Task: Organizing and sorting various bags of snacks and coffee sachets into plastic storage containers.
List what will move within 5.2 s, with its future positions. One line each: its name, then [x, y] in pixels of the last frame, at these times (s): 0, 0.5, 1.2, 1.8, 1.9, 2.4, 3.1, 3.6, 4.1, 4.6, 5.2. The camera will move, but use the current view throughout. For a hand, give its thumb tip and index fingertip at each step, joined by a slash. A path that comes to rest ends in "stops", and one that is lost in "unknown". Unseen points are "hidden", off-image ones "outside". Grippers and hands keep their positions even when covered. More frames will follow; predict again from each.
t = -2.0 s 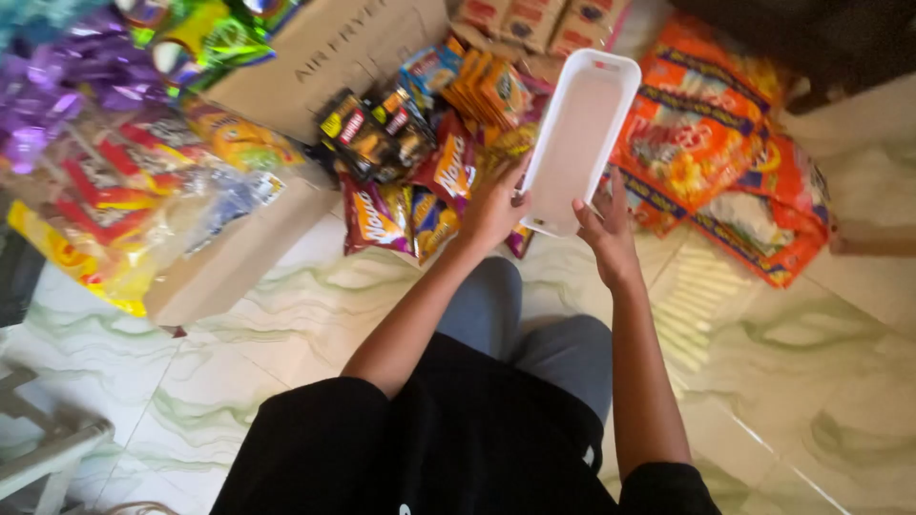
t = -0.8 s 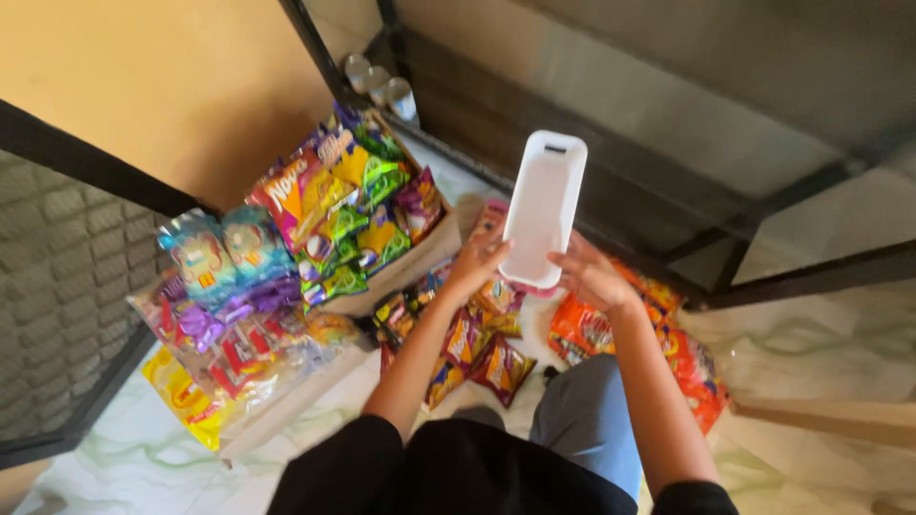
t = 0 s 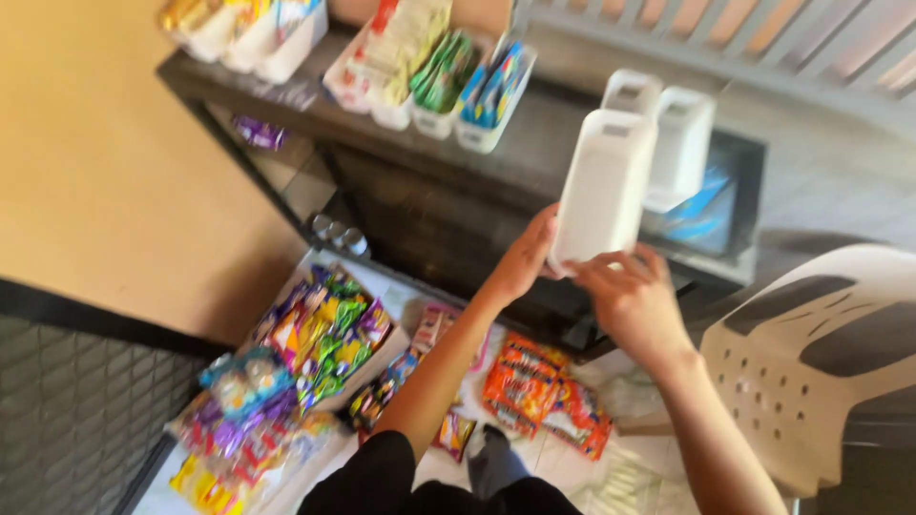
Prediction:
white plastic bin: [601, 193] [670, 145] hidden hidden hidden hidden hidden hidden hidden hidden hidden
white plastic bin: [630, 94] [601, 138] [687, 109] [687, 121] [678, 112] [678, 112] [678, 112] [678, 112] [678, 112] hidden hidden
white plastic bin: [494, 112] [494, 112] [494, 112] [494, 112] [494, 112] [491, 70] [575, 126] [557, 155] [400, 232] [358, 339] [389, 368]
light blue milk sachets: [485, 97] [485, 97] [485, 97] [485, 97] [485, 97] [485, 97] [571, 135] [548, 166] [395, 252] [355, 357] [387, 382]
dark blue Nestea sachets: [508, 67] [508, 67] [508, 67] [508, 67] [508, 67] [508, 67] [580, 88] [569, 115] [411, 186] [373, 297] [398, 338]
left hand: [550, 223]/[563, 209] [586, 196]/[596, 185] [669, 162]/[676, 161] [684, 195]/[693, 152] [644, 164]/[644, 122] [525, 182]/[499, 152] [532, 176]/[509, 148] [529, 185]/[526, 166] [399, 286]/[394, 258] [365, 387]/[363, 354] [384, 415]/[380, 376]
right hand: [591, 292]/[566, 272] [665, 175]/[657, 161] [650, 209]/[705, 166] [689, 208]/[733, 164] [688, 198]/[720, 156] [490, 123]/[482, 98] [597, 186]/[587, 179] [569, 221]/[557, 209] [447, 259]/[452, 236] [377, 364]/[399, 328] [401, 389]/[420, 357]

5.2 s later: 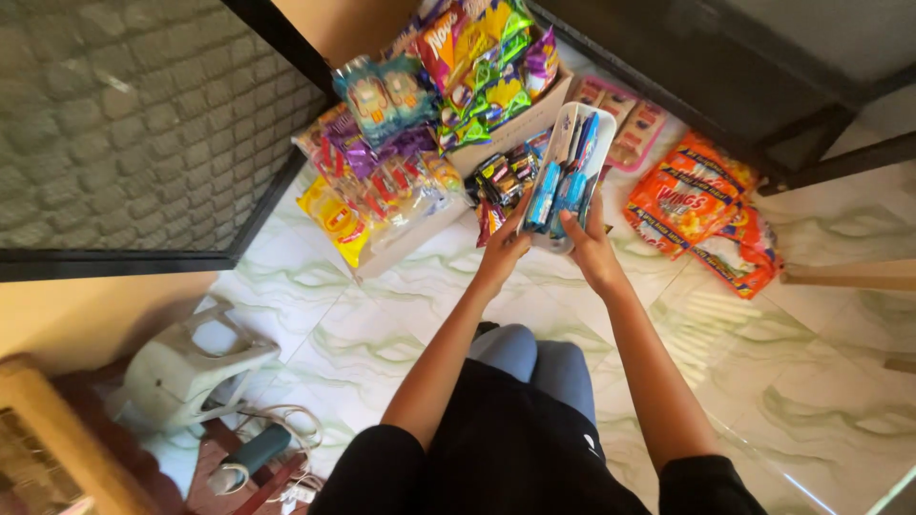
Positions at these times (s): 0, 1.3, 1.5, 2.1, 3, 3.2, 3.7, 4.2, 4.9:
white plastic bin: [568, 177] [583, 235] [598, 242] [615, 241] [603, 223] stops
light blue milk sachets: [557, 197] [575, 245] [591, 252] [606, 253] [596, 247] [601, 243] [578, 200] [548, 184] [535, 156]
dark blue Nestea sachets: [584, 140] [597, 210] [611, 222] [624, 227] [598, 209] stops
left hand: [529, 243]/[529, 196] [554, 262]/[562, 231] [567, 269]/[582, 239] [583, 267]/[595, 241] [592, 251]/[585, 249] [595, 247]/[590, 241] [586, 210]/[574, 199] [545, 191]/[524, 177] [561, 202]/[565, 184]
right hand: [566, 213]/[590, 180] [583, 259]/[603, 236] [597, 264]/[615, 247] [607, 265]/[628, 251] [611, 253]/[613, 251] [613, 251]/[614, 247] [589, 228]/[589, 222] [552, 192]/[566, 172] [587, 194]/[589, 183]

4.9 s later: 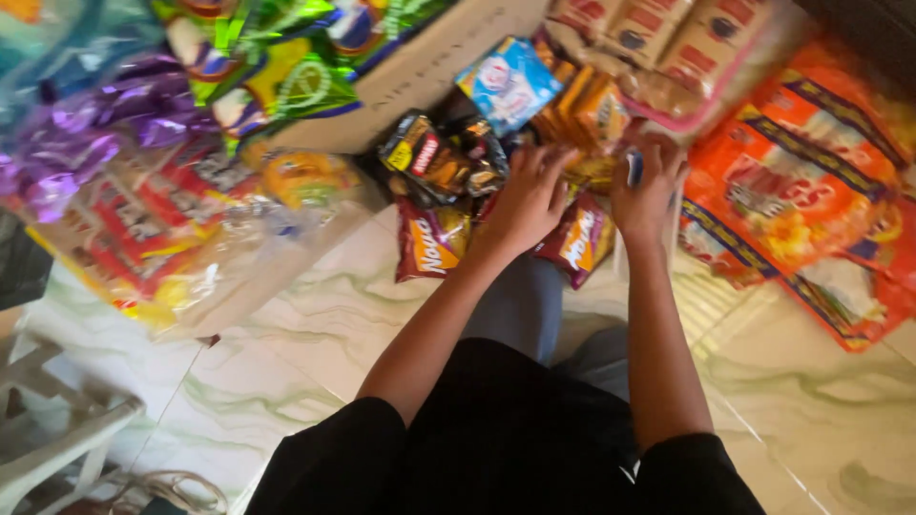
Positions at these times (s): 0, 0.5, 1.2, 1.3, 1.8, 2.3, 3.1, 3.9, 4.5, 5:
white plastic bin: [651, 215] [653, 222] [651, 233] [657, 221] [651, 216] [651, 216] [647, 204] [737, 87] outside hidden
dark blue Nestea sachets: [634, 167] [651, 195] [606, 212] [595, 209] [519, 143] [483, 99] [471, 85] stops
left hand: [562, 184]/[572, 146] [650, 233]/[645, 196] [585, 211]/[592, 194] [572, 203]/[576, 191] [486, 153]/[460, 120] [478, 197]/[457, 137] [624, 257]/[615, 232] [622, 181]/[618, 147] outside unknown
right hand: [622, 162]/[631, 137] [665, 263]/[679, 227] [654, 254]/[649, 235] [658, 237]/[646, 221] [505, 175]/[525, 123] [475, 113]/[491, 89] [663, 276]/[664, 256] [686, 196]/[746, 149] [800, 6]/outside unknown

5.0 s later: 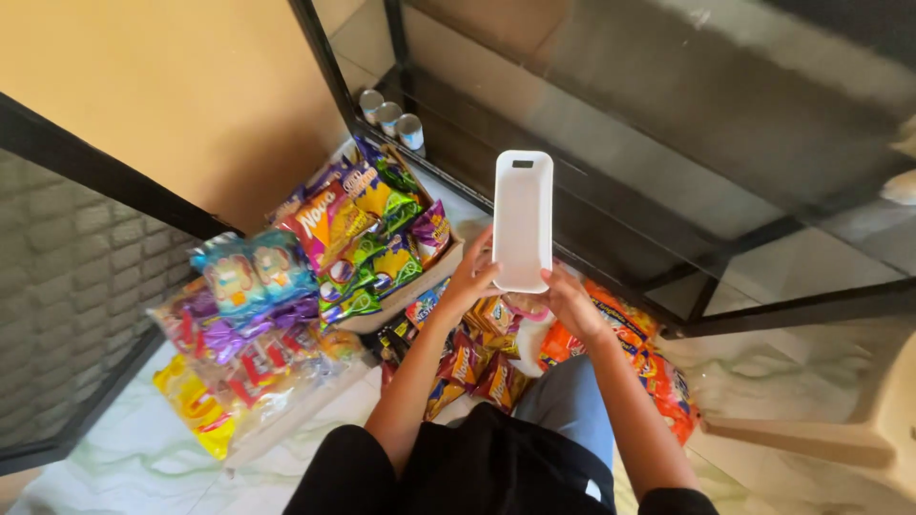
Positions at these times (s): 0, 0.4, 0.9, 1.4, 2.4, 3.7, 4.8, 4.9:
white plastic bin: [522, 220] [602, 161] outside outside outside outside hidden hidden
white plastic bin: hidden outside outside outside outside outside [553, 390] [541, 389]
green Milo sachets: hidden outside outside outside outside outside [533, 444] [524, 440]
green Milo sachets: hidden hidden outside outside outside outside [559, 358] [545, 362]
left hand: [501, 266]/[491, 228] [581, 227]/[554, 165] outside outside outside [651, 125]/[701, 89] [502, 394]/[503, 365] [496, 395]/[498, 366]
right hand: [547, 271]/[529, 258] [651, 292]/[678, 205] outside outside [709, 9]/outside [726, 36]/outside [571, 445]/[596, 370] [557, 432]/[581, 367]

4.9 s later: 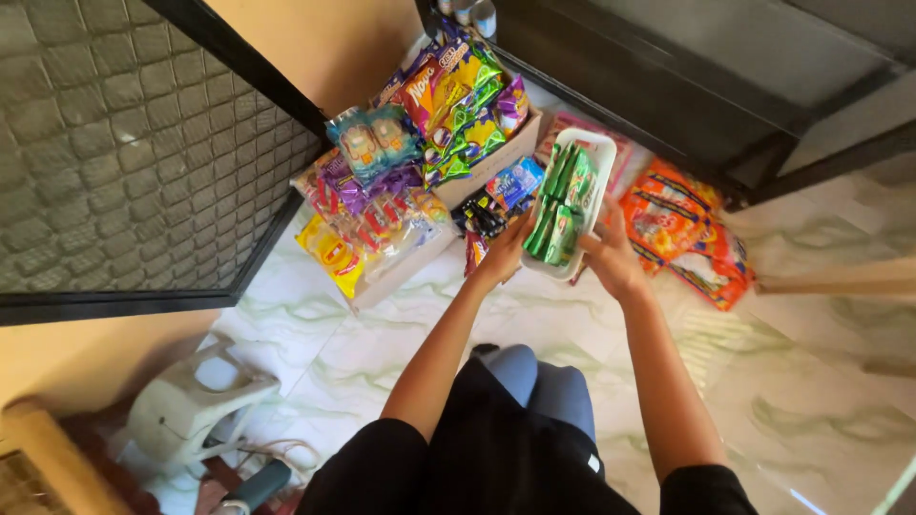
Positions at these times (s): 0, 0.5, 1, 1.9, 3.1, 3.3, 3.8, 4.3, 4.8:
white plastic bin: [568, 202] [525, 225] [504, 233] [564, 201] [577, 196] [577, 196] [577, 196] [577, 196] [587, 200]
green Milo sachets: [554, 233] [517, 245] [499, 250] [557, 221] [571, 213] [563, 194] [513, 194] [517, 206] [517, 206]
green Milo sachets: [571, 176] [526, 208] [504, 217] [564, 187] [577, 188] [577, 188] [577, 188] [577, 188] [584, 193]
left hand: [532, 223]/[533, 207] [499, 236]/[500, 222] [484, 243]/[484, 225] [538, 223]/[541, 212] [565, 217]/[562, 214] [557, 200]/[551, 195] [513, 208]/[502, 190] [536, 203]/[542, 184] [583, 211]/[584, 199]
right hand: [580, 237]/[602, 189] [534, 250]/[548, 216] [518, 252]/[526, 219] [573, 220]/[581, 190] [572, 219]/[576, 225] [565, 202]/[568, 202] [519, 199]/[523, 198] [550, 211]/[545, 198] [578, 231]/[579, 216]

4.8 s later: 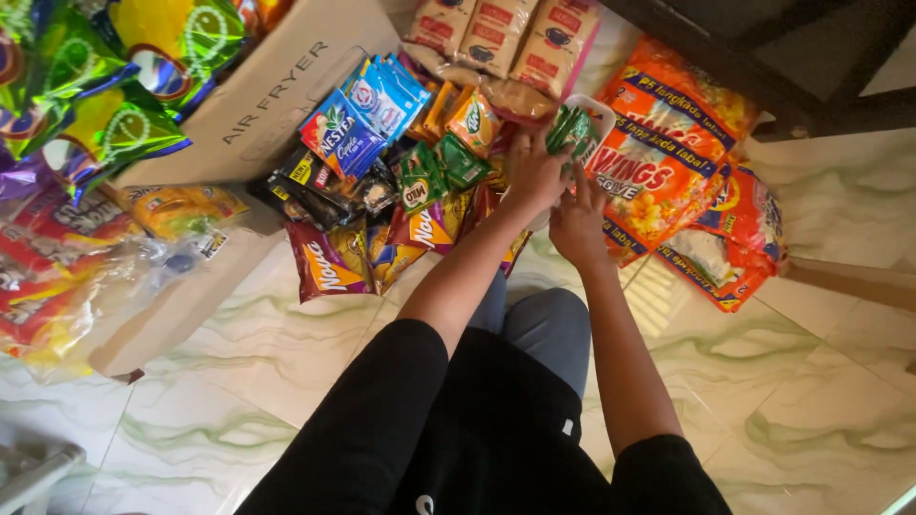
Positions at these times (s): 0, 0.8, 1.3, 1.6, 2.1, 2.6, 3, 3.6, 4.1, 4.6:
green Milo sachets: [572, 134] [559, 115] [447, 154] [349, 242] [350, 249] [361, 257] stops
maroon Nova snack bag: [512, 246] [512, 246] [512, 246] [512, 246] [512, 246] [507, 223] [492, 245] [316, 270] [301, 297] [279, 299]
left hand: [569, 172]/[571, 147] [533, 126]/[538, 113] [409, 164]/[409, 153] [324, 254]/[324, 249] [351, 266]/[349, 244] [493, 244]/[472, 232] [471, 251]/[461, 242] [353, 269]/[354, 259] [346, 296]/[301, 282] [460, 258]/[470, 238]
right hand: [556, 213]/[559, 185] [546, 184]/[561, 159] [530, 167]/[530, 144] [414, 224]/[405, 218] [413, 250]/[395, 233] [542, 247]/[531, 223] [544, 252]/[533, 244] [355, 288]/[329, 284] [349, 286]/[321, 283] [536, 240]/[534, 218]

